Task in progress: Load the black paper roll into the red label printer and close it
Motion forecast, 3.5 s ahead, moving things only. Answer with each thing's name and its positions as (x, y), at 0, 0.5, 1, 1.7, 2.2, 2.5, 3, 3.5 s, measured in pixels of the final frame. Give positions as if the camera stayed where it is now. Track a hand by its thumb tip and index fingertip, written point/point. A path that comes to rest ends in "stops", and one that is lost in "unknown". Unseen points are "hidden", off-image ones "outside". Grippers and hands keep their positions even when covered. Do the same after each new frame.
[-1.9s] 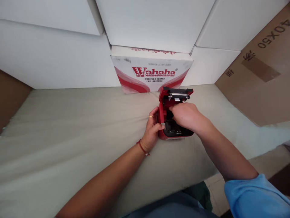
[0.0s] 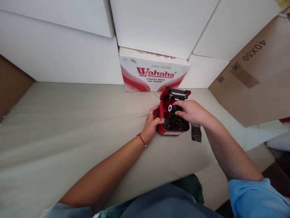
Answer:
black paper roll with white core: (175, 111) (170, 116) (171, 114) stops
left hand: (162, 121)/(159, 107) (162, 121)/(159, 107) (162, 120)/(157, 107) (172, 138)/(183, 132) (173, 135)/(182, 133) (163, 124)/(162, 112) (161, 119)/(156, 104) (162, 118)/(158, 105)
right hand: (176, 112)/(170, 106) (175, 121)/(168, 117) (178, 139)/(173, 126) (196, 84)/(181, 88) (185, 117)/(175, 115) (187, 117)/(177, 112) (189, 129)/(175, 127) (180, 114)/(175, 116)

